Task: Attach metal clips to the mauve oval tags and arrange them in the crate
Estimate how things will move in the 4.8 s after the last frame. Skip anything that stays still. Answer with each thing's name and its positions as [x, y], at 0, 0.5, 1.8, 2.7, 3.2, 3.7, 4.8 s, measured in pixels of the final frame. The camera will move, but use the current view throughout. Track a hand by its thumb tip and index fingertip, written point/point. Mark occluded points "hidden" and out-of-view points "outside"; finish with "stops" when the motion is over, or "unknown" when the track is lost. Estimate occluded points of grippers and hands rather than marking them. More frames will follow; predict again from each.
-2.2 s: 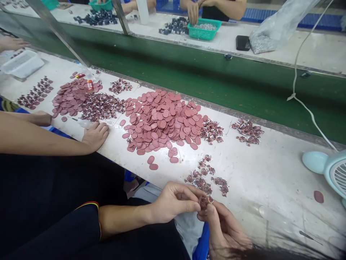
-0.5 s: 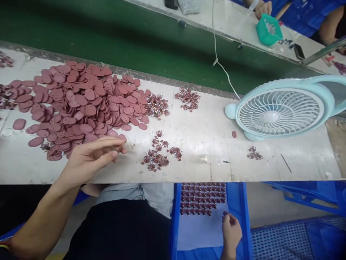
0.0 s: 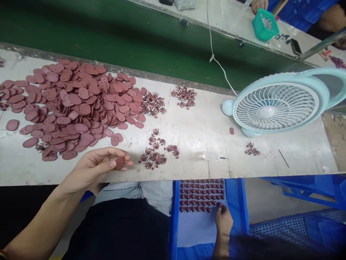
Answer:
mauve oval tag with metal clip: [221, 207] [220, 212] hidden [212, 217] [212, 215] [213, 209] [213, 209]
mauve oval tag: [119, 162] [114, 154] [144, 171] [136, 165] [135, 164] [134, 165] [133, 167]
left hand: [120, 158]/[124, 156] [114, 151]/[119, 146] [138, 173]/[144, 164] [136, 167]/[138, 160] [135, 166]/[137, 159] [134, 166]/[136, 159] [133, 168]/[137, 160]
right hand: [221, 202]/[220, 206] [218, 206]/[219, 212] [219, 168]/[205, 164] [206, 211]/[209, 212] [206, 209]/[208, 210] [213, 210]/[216, 211] [223, 201]/[223, 204]

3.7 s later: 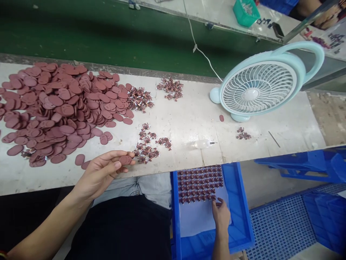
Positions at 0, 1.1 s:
right hand: [213, 198]/[216, 199] [220, 188]/[221, 191]

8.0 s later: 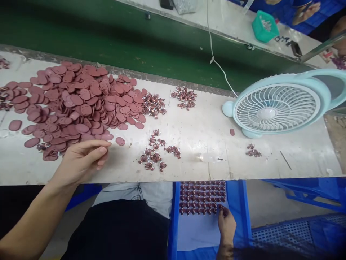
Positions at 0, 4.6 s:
left hand: [111, 146]/[110, 144] [148, 191]/[155, 174]
right hand: [221, 206]/[222, 208] [160, 184]/[162, 178]

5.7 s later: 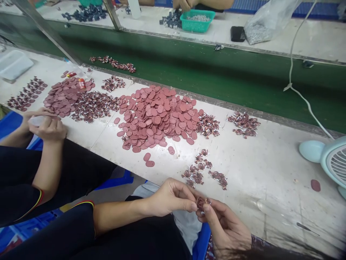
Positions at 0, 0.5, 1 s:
mauve oval tag: [202, 205] outside outside
left hand: [199, 210]/[195, 207] [175, 158]/[177, 157] [176, 158]/[174, 154]

